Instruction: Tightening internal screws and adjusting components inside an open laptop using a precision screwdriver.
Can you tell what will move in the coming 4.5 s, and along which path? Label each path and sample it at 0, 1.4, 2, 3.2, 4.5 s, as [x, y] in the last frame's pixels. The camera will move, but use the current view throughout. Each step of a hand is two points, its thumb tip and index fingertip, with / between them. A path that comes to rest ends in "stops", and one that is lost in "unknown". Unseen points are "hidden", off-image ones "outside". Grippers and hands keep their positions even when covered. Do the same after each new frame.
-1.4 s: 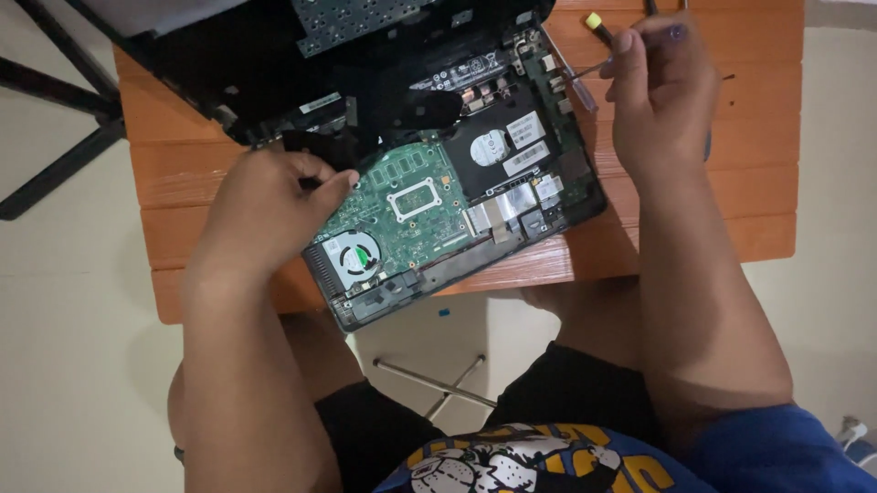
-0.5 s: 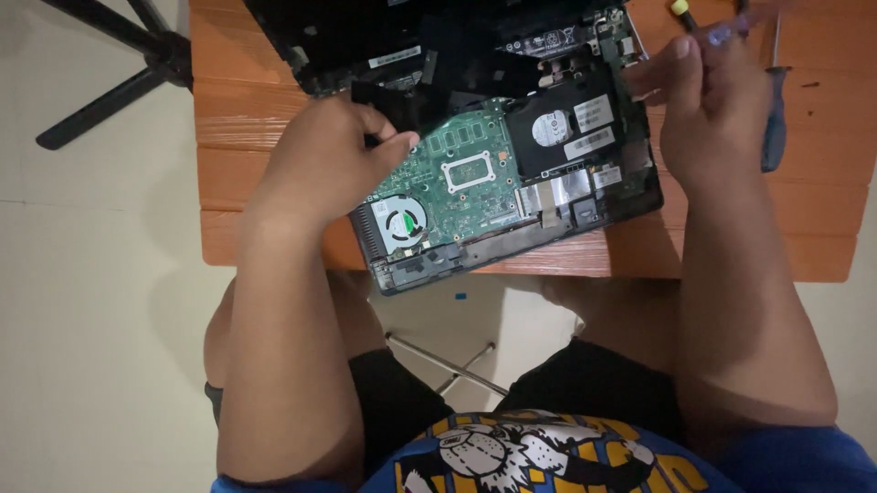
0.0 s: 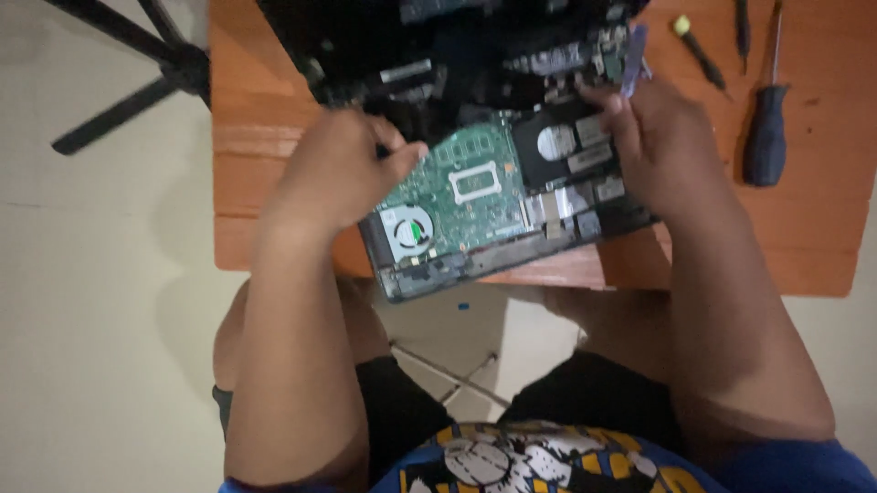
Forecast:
flathead screwdriver with clear purple handle: [630, 75] [561, 166] [543, 151] [674, 66] [608, 118]
black plastic insulating sheet: [459, 93] [455, 102] [455, 101] [458, 100] [453, 168]
left hand: [422, 149]/[405, 175] [420, 149]/[400, 178] [420, 150]/[401, 169] [428, 145]/[409, 172] [532, 205]/[540, 147]
right hand: [614, 104]/[589, 95] [544, 196]/[553, 164] [523, 164]/[566, 158] [685, 81]/[656, 93] [605, 136]/[606, 134]

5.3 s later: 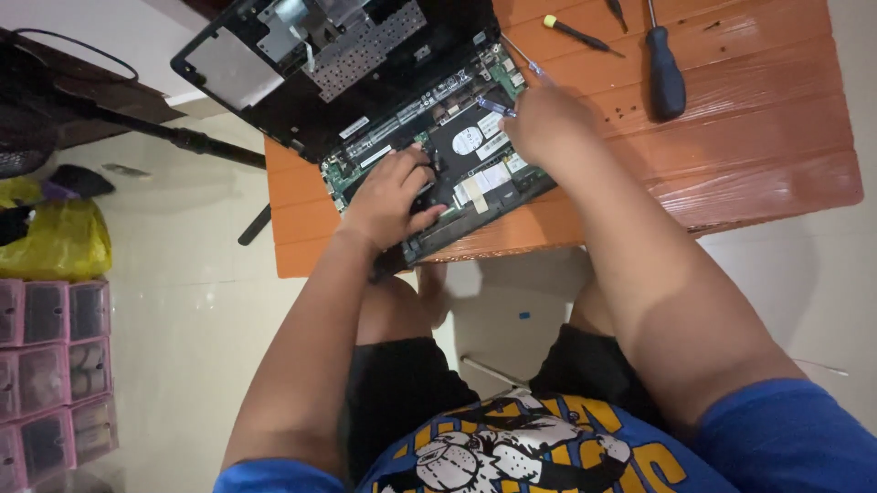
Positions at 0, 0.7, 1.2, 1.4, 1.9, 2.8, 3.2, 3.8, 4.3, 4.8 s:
left hand: [442, 209]/[429, 177] [457, 198]/[439, 177] [415, 231]/[397, 177] [399, 236]/[388, 185] [450, 224]/[425, 182] [456, 200]/[448, 174] [444, 212]/[434, 181] [446, 196]/[442, 166] stops

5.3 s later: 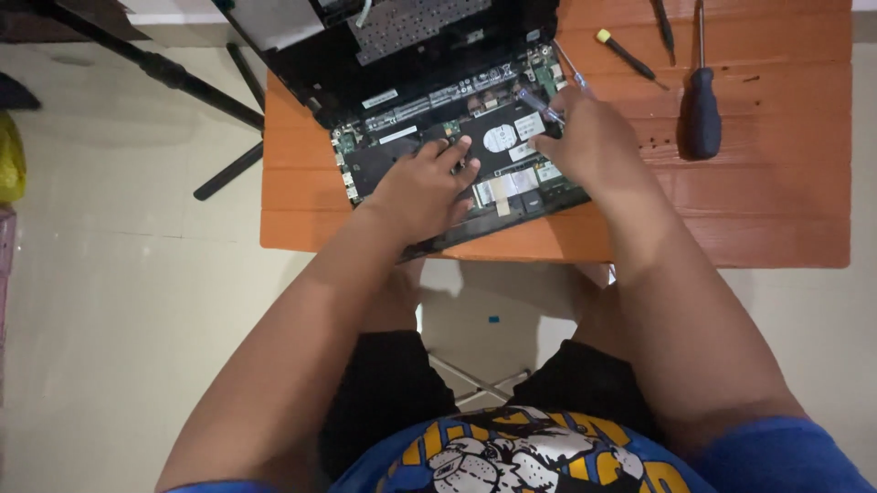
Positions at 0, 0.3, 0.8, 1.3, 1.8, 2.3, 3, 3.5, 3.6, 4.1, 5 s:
flathead screwdriver with clear purple handle: [550, 112] [550, 112] [548, 107] [545, 100] [519, 85] [575, 69] [594, 45] [556, 97] [556, 98] [559, 102] [559, 53]
black plastic insulating sheet: [404, 164] [404, 162] [404, 165] [408, 162] [413, 162] [418, 163] [421, 167] stops
left hand: [466, 203]/[475, 163] [474, 207]/[474, 172] [476, 209]/[475, 174] [491, 216]/[477, 173] [493, 215]/[480, 172] [480, 196]/[477, 156] [471, 188]/[468, 148] [467, 181]/[456, 130] [467, 181]/[455, 131] [467, 184]/[469, 161] [482, 195]/[480, 162]
right hand: [533, 139]/[557, 107] [532, 141]/[557, 113] [529, 137]/[555, 109] [521, 108]/[549, 96] [531, 77]/[509, 95] [586, 56]/[563, 83] [582, 51]/[568, 77] [536, 116]/[561, 128] [535, 118]/[561, 129] [537, 120]/[563, 131] [560, 59]/[552, 72]

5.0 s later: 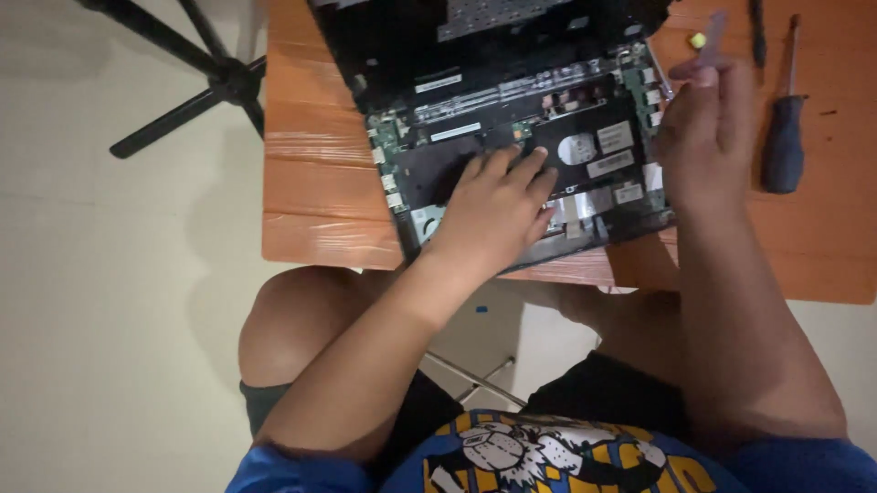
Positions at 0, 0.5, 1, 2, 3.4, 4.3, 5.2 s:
flathead screwdriver with clear purple handle: [699, 62] [610, 114] [601, 121] [693, 109] [505, 246] [498, 251] [497, 253]
black plastic insulating sheet: [466, 164] [478, 175] [478, 175] [481, 143] [492, 114] stops
left hand: [551, 212]/[550, 171] [425, 129]/[419, 121] [369, 173]/[416, 123] [452, 159]/[440, 171] [443, 134]/[428, 142] stops
right hand: [701, 71]/[678, 82] [605, 106]/[599, 121] [602, 112]/[597, 126] [733, 94]/[695, 106] [506, 249]/[494, 238] [487, 255]/[479, 247] [486, 257]/[474, 245]

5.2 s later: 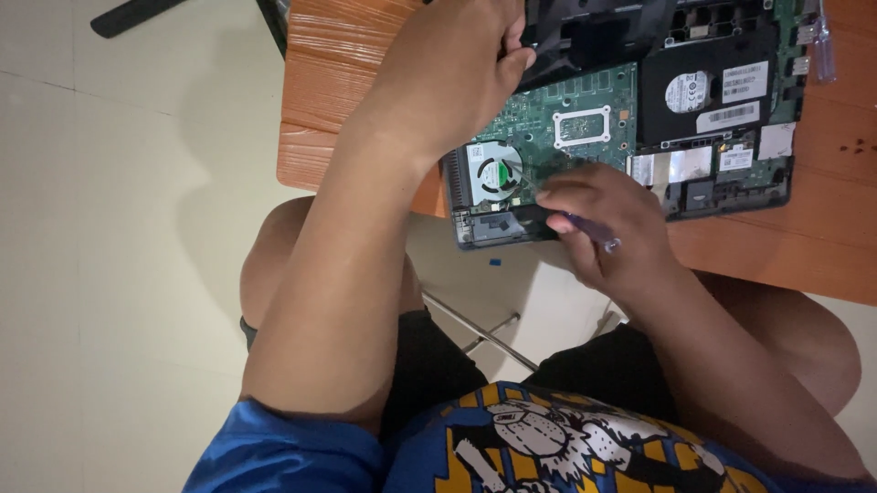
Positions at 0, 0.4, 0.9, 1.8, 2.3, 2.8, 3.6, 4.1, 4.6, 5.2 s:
flathead screwdriver with clear purple handle: [570, 216] [566, 214] [584, 209] [639, 138] [636, 138] [618, 141] [612, 146] stops
right hand: [557, 219]/[541, 202] [555, 218]/[540, 203] [574, 207]/[554, 200] [648, 124]/[631, 131] [640, 128]/[631, 129] [624, 133]/[616, 131] [612, 152]/[611, 138] [608, 158]/[605, 137] stops

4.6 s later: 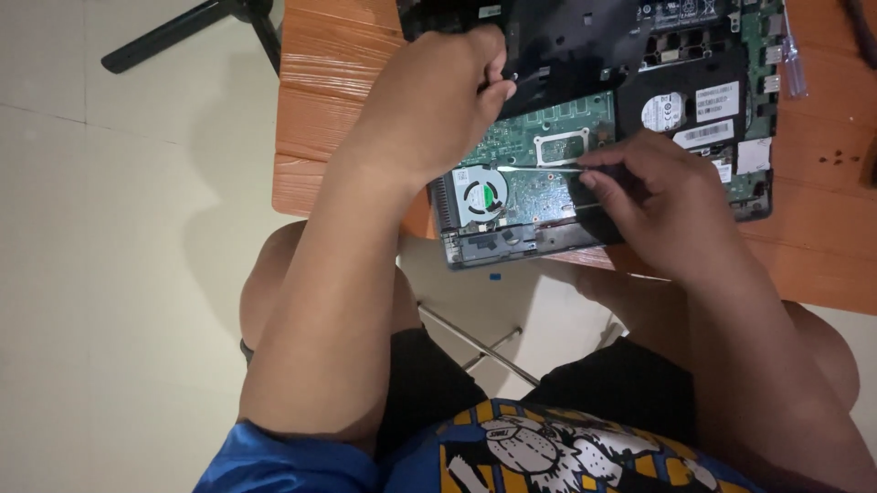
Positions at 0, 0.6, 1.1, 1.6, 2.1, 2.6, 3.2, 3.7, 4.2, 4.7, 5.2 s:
flathead screwdriver with clear purple handle: [586, 170] [591, 168] [600, 164] [611, 137] [611, 142] [608, 145] [584, 169] [582, 168] [581, 169] [643, 161] [639, 166]
black plastic insulating sheet: [567, 60] [571, 63] [570, 66] [575, 63] [579, 74] [581, 81] [566, 71] [568, 70] [567, 74] [584, 152] [584, 152]
left hand: [505, 82]/[488, 87] [507, 84]/[487, 87] [508, 91]/[500, 64] [502, 88]/[500, 97] [542, 116]/[532, 117] [523, 113]/[520, 129] [509, 100]/[509, 113] [501, 103]/[507, 106] [503, 106]/[508, 112] [584, 113]/[593, 104] [604, 122]/[608, 106]
right hand: [589, 180]/[582, 161] [593, 179]/[588, 161] [617, 165]/[607, 156] [623, 149]/[630, 140] [618, 152]/[632, 138] [622, 153]/[628, 141] [593, 174]/[596, 168] [589, 176]/[596, 164] [590, 175]/[594, 164] [664, 148]/[629, 178] [663, 155]/[625, 182]

